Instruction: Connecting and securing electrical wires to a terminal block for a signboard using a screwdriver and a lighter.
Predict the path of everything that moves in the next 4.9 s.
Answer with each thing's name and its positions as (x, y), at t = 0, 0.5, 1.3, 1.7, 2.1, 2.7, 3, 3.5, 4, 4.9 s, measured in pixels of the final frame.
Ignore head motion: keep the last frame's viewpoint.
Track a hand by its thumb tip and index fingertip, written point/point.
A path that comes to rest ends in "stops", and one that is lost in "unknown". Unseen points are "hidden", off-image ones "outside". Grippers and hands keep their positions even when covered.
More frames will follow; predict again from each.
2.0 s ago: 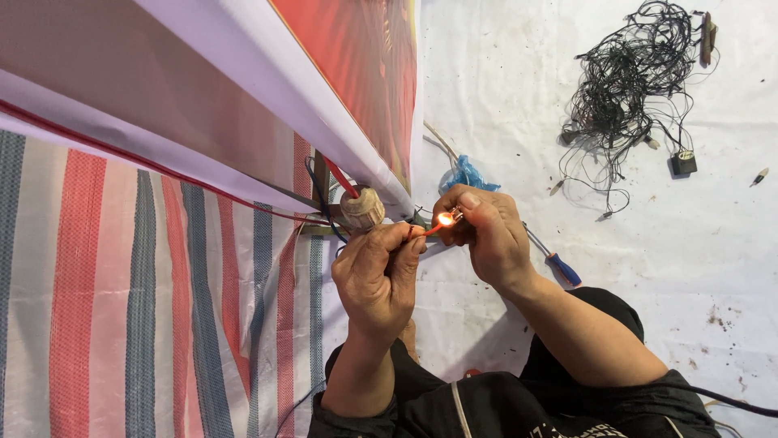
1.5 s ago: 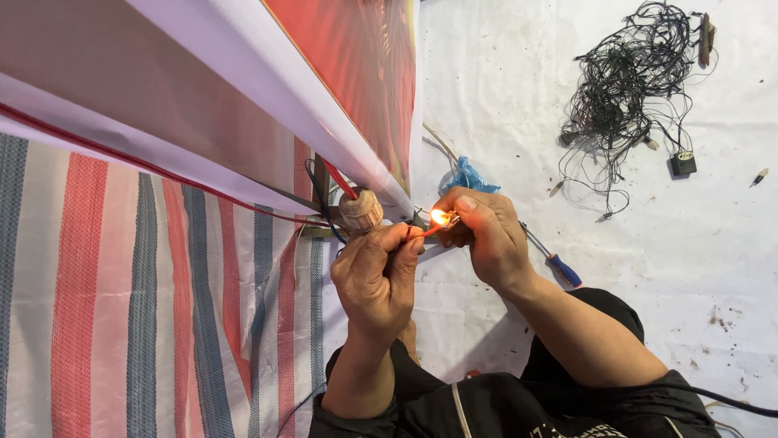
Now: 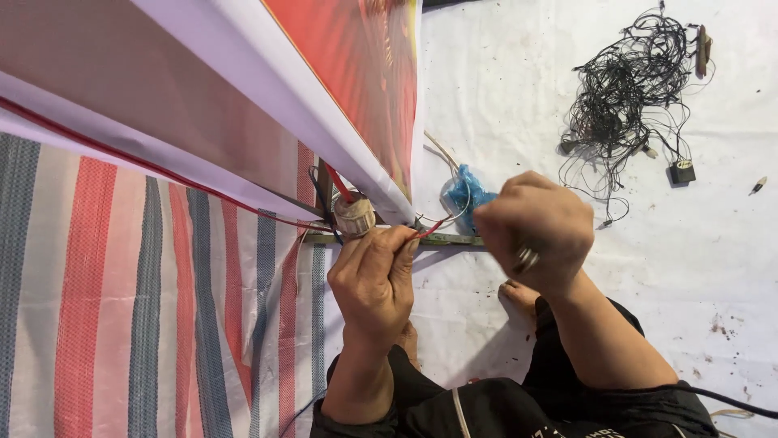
yellow lighter: (525, 259) (465, 270) (479, 262) (464, 264) (671, 137) (489, 246) (479, 249) (478, 261) (475, 221) (472, 264)
red wire with beige socket cap: (354, 215) (361, 220) (359, 217) (372, 219) (355, 235) (363, 220) (367, 219) (365, 221) (374, 225) (347, 226)
left hand: (414, 235)/(418, 232) (422, 239)/(428, 236) (417, 242)/(414, 232) (435, 244)/(432, 234) (418, 251)/(414, 246) (417, 253)/(414, 249) (418, 255)/(416, 253) (421, 255)/(416, 254) (430, 256)/(426, 262) (417, 259)/(404, 253)
right hand: (478, 209)/(476, 226) (442, 220)/(444, 229) (444, 225)/(445, 219) (438, 225)/(444, 217) (610, 119)/(602, 135) (436, 239)/(430, 225) (424, 248)/(425, 245) (434, 244)/(432, 240) (500, 157)/(496, 155) (432, 259)/(440, 254)

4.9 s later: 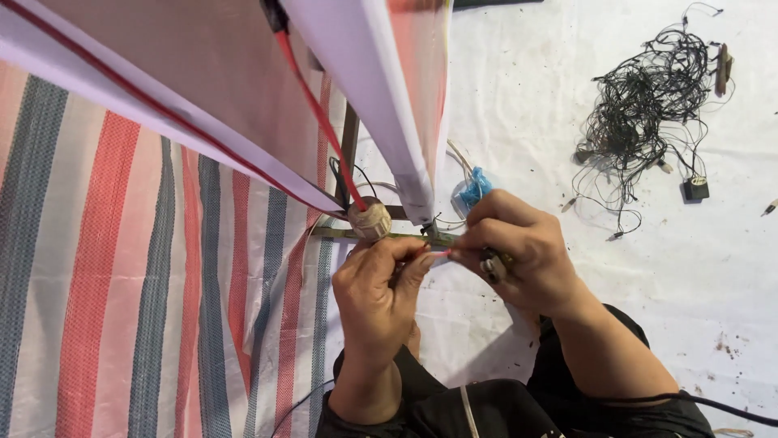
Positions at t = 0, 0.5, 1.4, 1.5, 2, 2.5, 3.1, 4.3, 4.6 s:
yellow lighter: (492, 265) (501, 243) (465, 238) (464, 237) (462, 242) (461, 244) (456, 248) (473, 256) (478, 248)
red wire with beige socket cap: (368, 219) (373, 222) (382, 225) (383, 225) (383, 222) (383, 224) (377, 225) (390, 227) (388, 233)
left hand: (438, 256)/(425, 250) (427, 263)/(423, 254) (436, 258)/(435, 258) (436, 260)/(435, 256) (436, 259)/(435, 254) (439, 261)/(435, 255) (438, 261)/(433, 253) (433, 261)/(432, 266) (436, 271)/(435, 272)
right hand: (451, 257)/(460, 253) (461, 258)/(469, 257) (467, 218)/(441, 237) (469, 218)/(445, 234) (467, 221)/(443, 238) (468, 222)/(442, 238) (466, 224)/(443, 240) (501, 222)/(474, 234) (531, 221)/(512, 208)

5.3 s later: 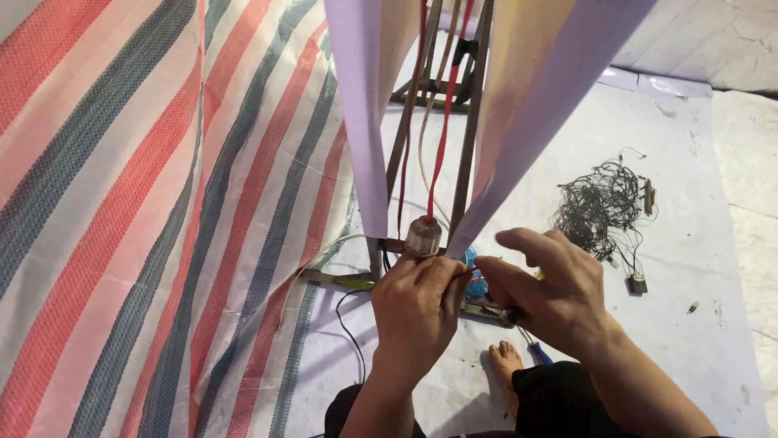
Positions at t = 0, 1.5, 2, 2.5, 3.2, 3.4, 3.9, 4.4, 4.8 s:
yellow lighter: (530, 290) (651, 187) (490, 307) stops
red wire with beige socket cap: (423, 236) (390, 234) (404, 234) (407, 234) (430, 196) (435, 198) (434, 207) stops
white round terminal block: hidden hidden hidden hidden (401, 252) (418, 251) (455, 261) (461, 266) (458, 267)
left hand: (465, 274)/(462, 272) (440, 269)/(438, 267) (441, 272)/(437, 265) (446, 271)/(443, 266) (380, 238)/(385, 237) (426, 254)/(411, 242) (449, 271)/(442, 248) (449, 270)/(449, 249) (465, 283)/(453, 251)
right hand: (486, 267)/(482, 261) (607, 194)/(638, 171) (498, 278)/(508, 258) (467, 271)/(470, 265) (480, 239)/(471, 236) (481, 239)/(473, 233) (480, 248)/(477, 241) (486, 253)/(481, 246) (486, 257)/(477, 252)

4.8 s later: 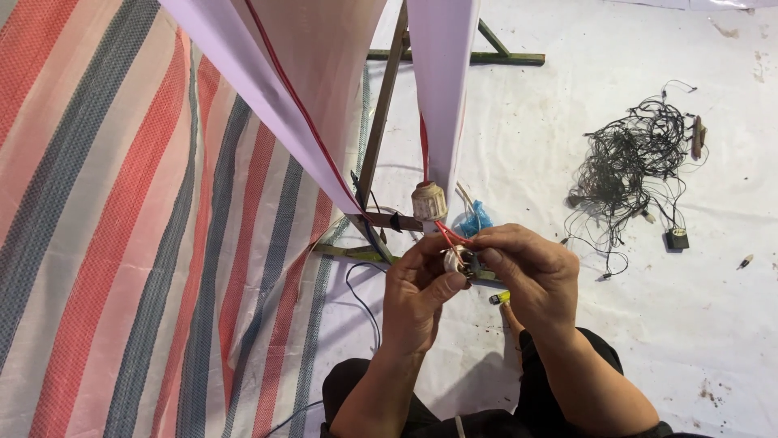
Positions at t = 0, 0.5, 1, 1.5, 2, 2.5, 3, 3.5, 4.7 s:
red wire with beige socket cap: (428, 202) (429, 210) (426, 208) (429, 207) (428, 215) (416, 213) (406, 220) (412, 217) (431, 208)
left hand: (465, 279)/(454, 243) (453, 272)/(450, 244) (450, 272)/(444, 246) (454, 278)/(443, 252) (459, 283)/(448, 254) (439, 258)/(438, 246) (442, 261)/(435, 250) (438, 261)/(432, 252) (462, 277)/(445, 246)
right hand: (486, 252)/(476, 246) (484, 262)/(479, 259) (481, 263)/(477, 259) (476, 264)/(474, 263) (476, 272)/(476, 267) (458, 271)/(457, 267) (449, 267)/(454, 262) (455, 264)/(452, 266) (477, 254)/(474, 259)

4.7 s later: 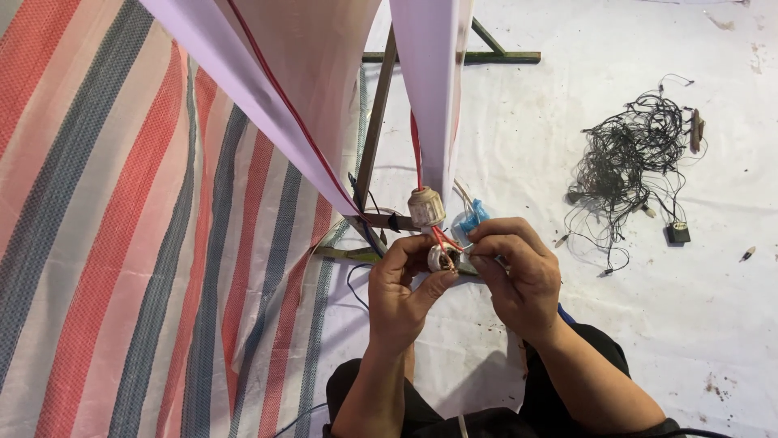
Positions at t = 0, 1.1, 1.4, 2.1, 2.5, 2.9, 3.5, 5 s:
red wire with beige socket cap: (425, 208) (427, 206) (425, 205) (420, 213) (427, 231) (417, 223) (444, 243) (439, 229)
white round terminal block: (442, 258) (441, 263) (441, 262) (442, 263) (444, 264) (435, 261) (452, 271) (447, 268)
left hand: (458, 276)/(440, 246) (455, 286)/(441, 246) (460, 283)/(440, 246) (459, 286)/(441, 252) (466, 279)/(448, 249) (449, 277)/(439, 249) (465, 289)/(461, 263) (445, 266)/(451, 249)
right hand: (473, 254)/(470, 258) (465, 254)/(459, 261) (466, 254)/(463, 259) (467, 255)/(464, 260) (467, 252)/(466, 258) (461, 267)/(460, 258) (461, 260)/(453, 258) (469, 272)/(463, 275)

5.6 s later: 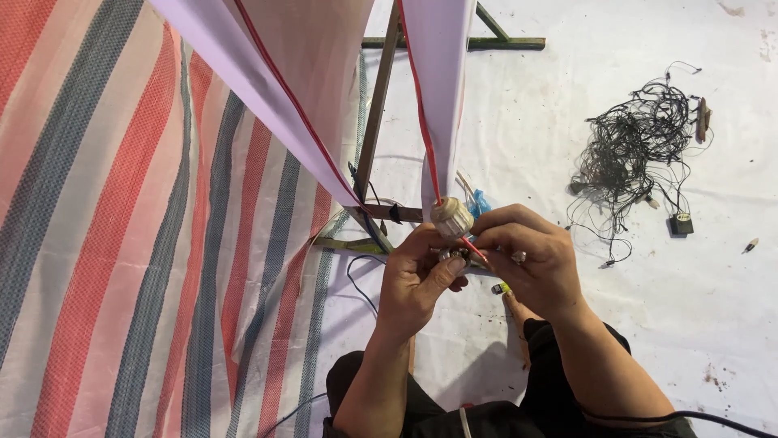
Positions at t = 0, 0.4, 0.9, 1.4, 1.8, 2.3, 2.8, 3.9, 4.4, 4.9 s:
red wire with beige socket cap: (451, 218) (449, 216) (440, 212) (440, 221) (426, 218) (427, 218) (434, 241) (383, 230) (339, 255) (348, 237)
white round terminal block: (452, 255) (450, 256) (444, 250) (447, 249) (445, 251) (443, 266) (449, 263) (415, 251) (380, 295) (376, 264)
blue-handled screwdriver: (565, 297) (565, 297) (565, 297) (565, 297) (565, 297) (565, 297) (565, 297) (565, 297) (539, 316) (562, 280)
left hand: (460, 256)/(462, 241) (460, 261)/(460, 241) (454, 255)/(456, 240) (453, 244)/(453, 243) (444, 245)/(444, 239) (437, 249)/(436, 250) (454, 261)/(445, 247) (411, 265)/(406, 250) (386, 323)/(380, 273) (393, 281)/(374, 257)
right hand: (476, 247)/(474, 249) (471, 253)/(467, 256) (458, 242)/(456, 249) (455, 241)/(452, 245) (449, 244)/(448, 232) (456, 249)/(449, 253) (458, 243)/(458, 247) (582, 228)/(581, 215) (535, 327)/(548, 320) (562, 302)/(564, 296)

